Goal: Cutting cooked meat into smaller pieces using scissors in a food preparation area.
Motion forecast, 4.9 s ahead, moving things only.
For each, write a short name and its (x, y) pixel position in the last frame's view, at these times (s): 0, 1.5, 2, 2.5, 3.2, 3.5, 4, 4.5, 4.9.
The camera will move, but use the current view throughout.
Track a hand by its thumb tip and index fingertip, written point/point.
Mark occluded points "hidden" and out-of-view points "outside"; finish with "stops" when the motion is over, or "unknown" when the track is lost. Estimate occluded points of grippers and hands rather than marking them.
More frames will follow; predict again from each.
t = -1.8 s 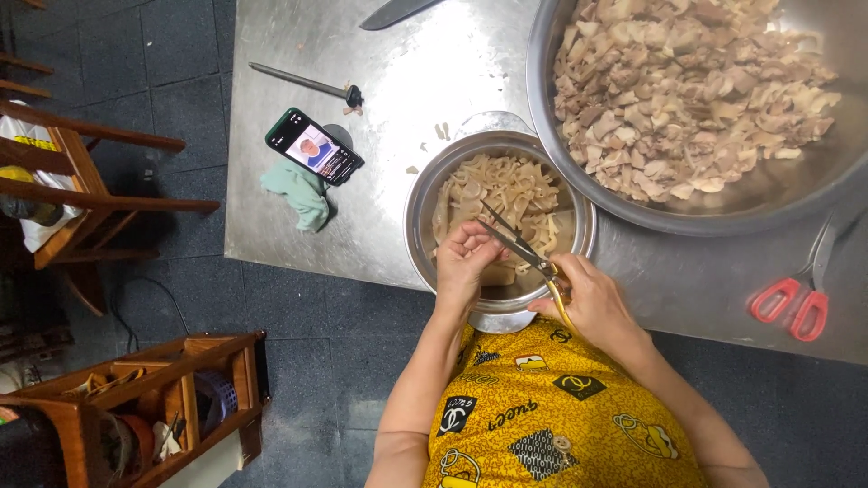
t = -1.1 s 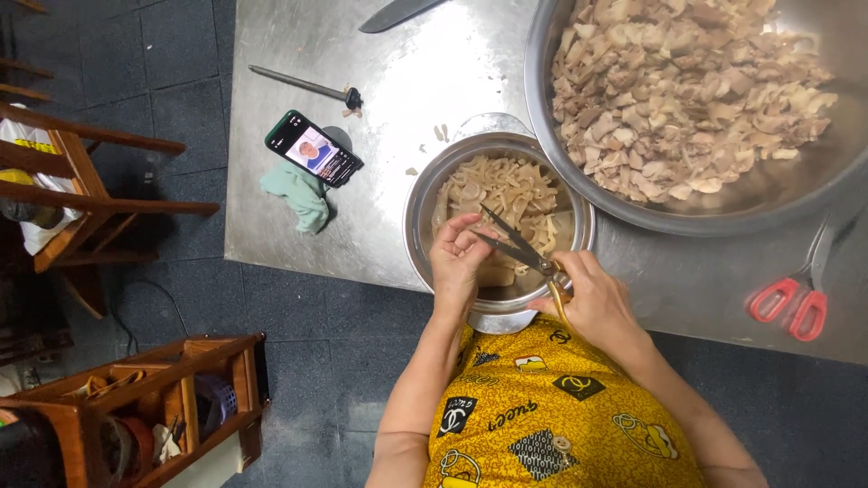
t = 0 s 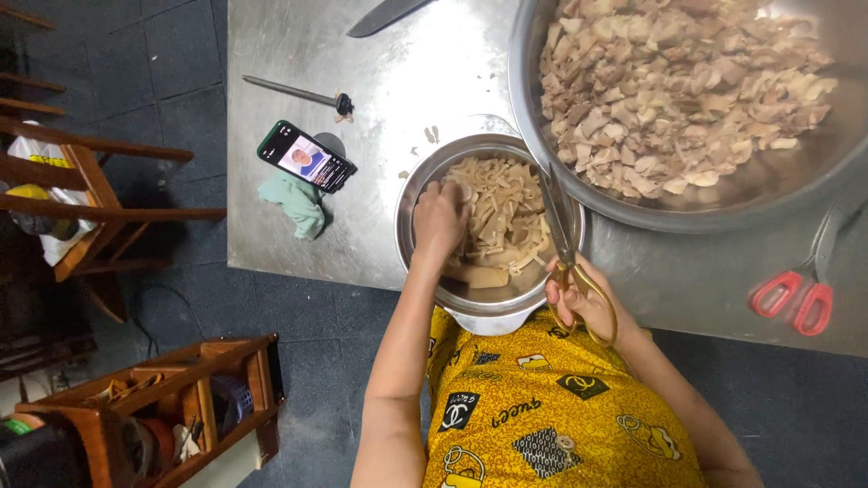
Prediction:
gold-handled scissors: (567, 258) (554, 268) (556, 268) (549, 273) stops
piece of cooked pork skin: (458, 198) (500, 247) (497, 241) (497, 246) (496, 245) (493, 249) stops
left hand: (467, 210)/(457, 194) (495, 244)/(487, 230) (490, 245)/(473, 237) (490, 247)/(473, 243) (486, 246)/(471, 242) (490, 250)/(476, 249) (492, 247)/(485, 234) (499, 247)/(491, 236) (501, 251)/(494, 241)
right hand: (565, 293)/(546, 269) (537, 325)/(557, 260) (542, 306)/(556, 274) (536, 313)/(550, 271) (532, 329)/(552, 269) (532, 318)/(543, 273) stops

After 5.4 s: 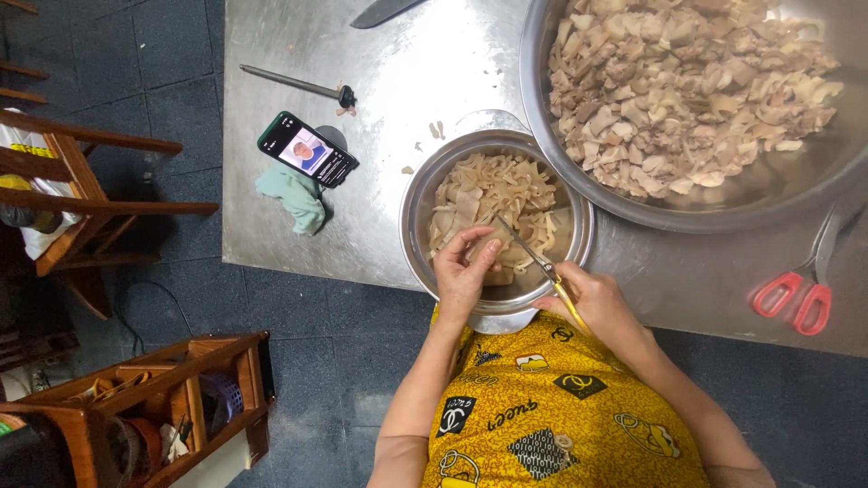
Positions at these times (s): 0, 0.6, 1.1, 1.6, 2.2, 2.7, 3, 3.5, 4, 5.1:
piece of cooked pork skin: (502, 245) (500, 249) (500, 253) (507, 260) (506, 255) (504, 255) (510, 261) (506, 250) stops
left hand: (499, 241)/(491, 226) (496, 247)/(488, 236) (501, 245)/(492, 233) (513, 257)/(502, 241) (504, 254)/(493, 236) (504, 254)/(495, 238) (513, 263)/(503, 244) (507, 252)/(493, 231) stops
right hand: (536, 309)/(548, 283) (532, 322)/(553, 264) (533, 310)/(546, 281) (536, 310)/(548, 283) (536, 323)/(555, 269) (534, 313)/(547, 284) (536, 314)/(551, 276) (539, 310)/(552, 283) (532, 323)/(555, 267) (533, 310)/(548, 280)

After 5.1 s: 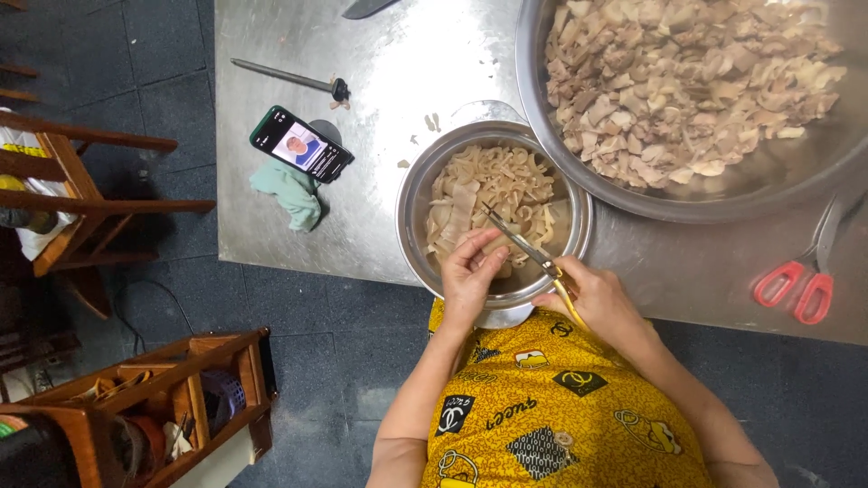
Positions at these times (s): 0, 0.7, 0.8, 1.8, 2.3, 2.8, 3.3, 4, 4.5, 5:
piece of cooked pork skin: (505, 248) (502, 248) (502, 248) (498, 248) (500, 244) (508, 251) (502, 247) (491, 242) (501, 247) (486, 233)
left hand: (503, 249)/(492, 225) (500, 245)/(491, 226) (503, 248)/(494, 229) (500, 243)/(489, 231) (504, 247)/(494, 225) (509, 252)/(499, 235) (504, 248)/(493, 233) (491, 236)/(482, 220) (506, 244)/(494, 231) (493, 232)/(483, 216)
right hand: (532, 303)/(547, 273) (531, 321)/(555, 257) (528, 320)/(553, 259) (533, 301)/(545, 276) (537, 301)/(550, 277) (534, 304)/(552, 264) (537, 308)/(548, 276) (533, 315)/(557, 260) (533, 305)/(546, 274) (538, 301)/(550, 276)

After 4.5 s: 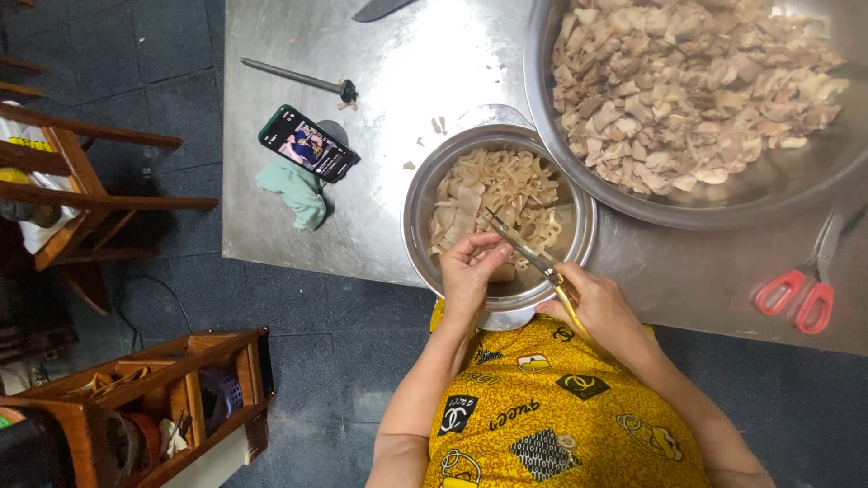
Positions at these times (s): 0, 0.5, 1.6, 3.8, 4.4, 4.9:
gold-handled scissors: (549, 271) (554, 265) (556, 261) hidden (618, 213) (537, 242)
piece of cooked pork skin: (505, 249) (490, 235) (497, 228) hidden hidden hidden
left hand: (510, 246)/(498, 233) (497, 234)/(487, 218) (510, 235)/(493, 223) (397, 31)/(398, 19) (352, 328)/(350, 321) (419, 319)/(424, 319)

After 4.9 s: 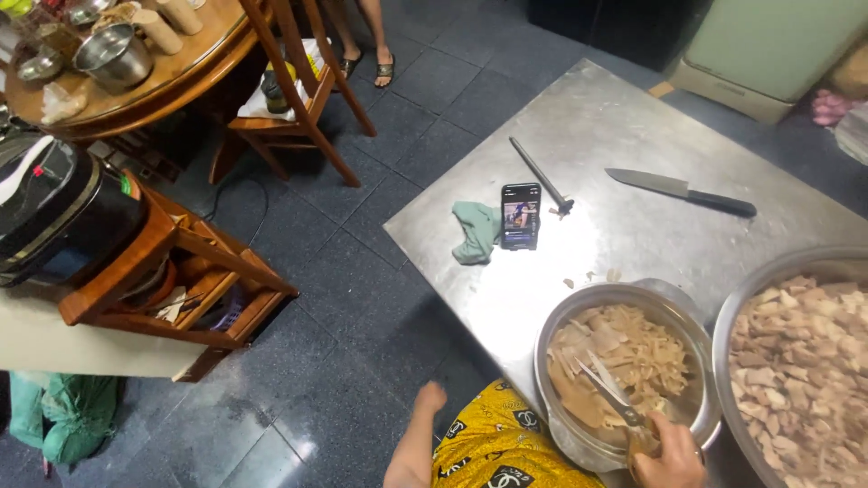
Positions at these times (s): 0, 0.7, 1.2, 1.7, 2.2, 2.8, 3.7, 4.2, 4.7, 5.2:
gold-handled scissors: (632, 418) (620, 415) (620, 415) (677, 427) (662, 422) (672, 419) (701, 470) (689, 458) (677, 459) (643, 450)
broad piece of cooked pork skin: hidden hidden hidden hidden hidden hidden hidden (563, 353) (606, 361) (617, 383)
left hand: (442, 394)/(443, 398) (462, 383)/(461, 377) (454, 342)/(452, 328) (571, 321)/(571, 305) (606, 348)/(627, 329) (591, 346)/(608, 341) (579, 325)/(592, 312) (569, 361)/(561, 363) (607, 351)/(610, 321) (621, 387)/(625, 332)
right hand: (639, 442)/(649, 413) (640, 448)/(642, 410) (640, 449)/(640, 411) (649, 431)/(686, 420) (639, 428)/(673, 414) (647, 425)/(680, 414) (658, 456)/(686, 442) (652, 464)/(669, 440) (645, 478)/(671, 437) outside/(647, 445)

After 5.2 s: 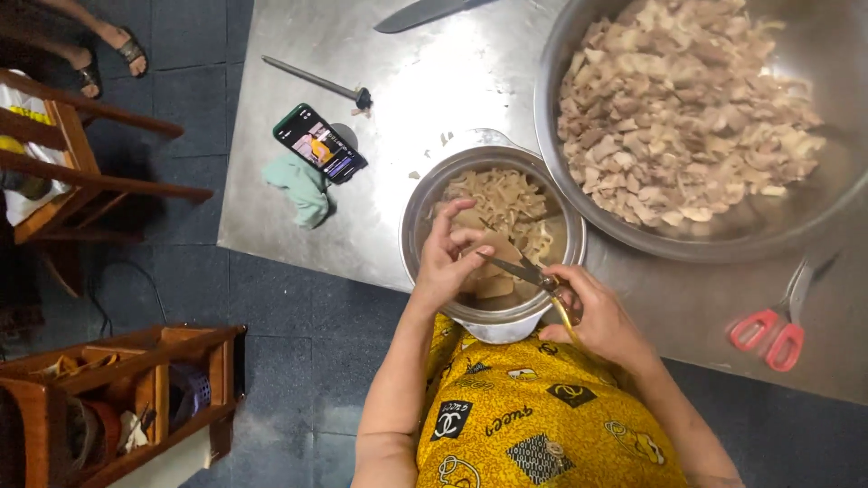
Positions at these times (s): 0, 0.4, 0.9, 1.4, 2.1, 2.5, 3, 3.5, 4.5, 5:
broad piece of cooked pork skin: (488, 249) (481, 253) (503, 272) (487, 255) (502, 267) (485, 246) (487, 232) (440, 213) (500, 254) (509, 267)
left hand: (492, 251)/(469, 197) (496, 258)/(477, 203) (521, 276)/(507, 213) (495, 255)/(469, 198) (517, 273)/(498, 207) (479, 231)/(469, 216) (481, 227)/(473, 210) (443, 203)/(438, 199) (498, 240)/(504, 249) (511, 257)/(513, 264)
right hand: (536, 345)/(549, 273) (531, 327)/(541, 280) (530, 321)/(543, 279) (531, 336)/(548, 276) (528, 324)/(542, 284) (532, 318)/(549, 278) (536, 312)/(557, 268) (538, 315)/(558, 270) (533, 319)/(543, 279) (527, 319)/(538, 281)

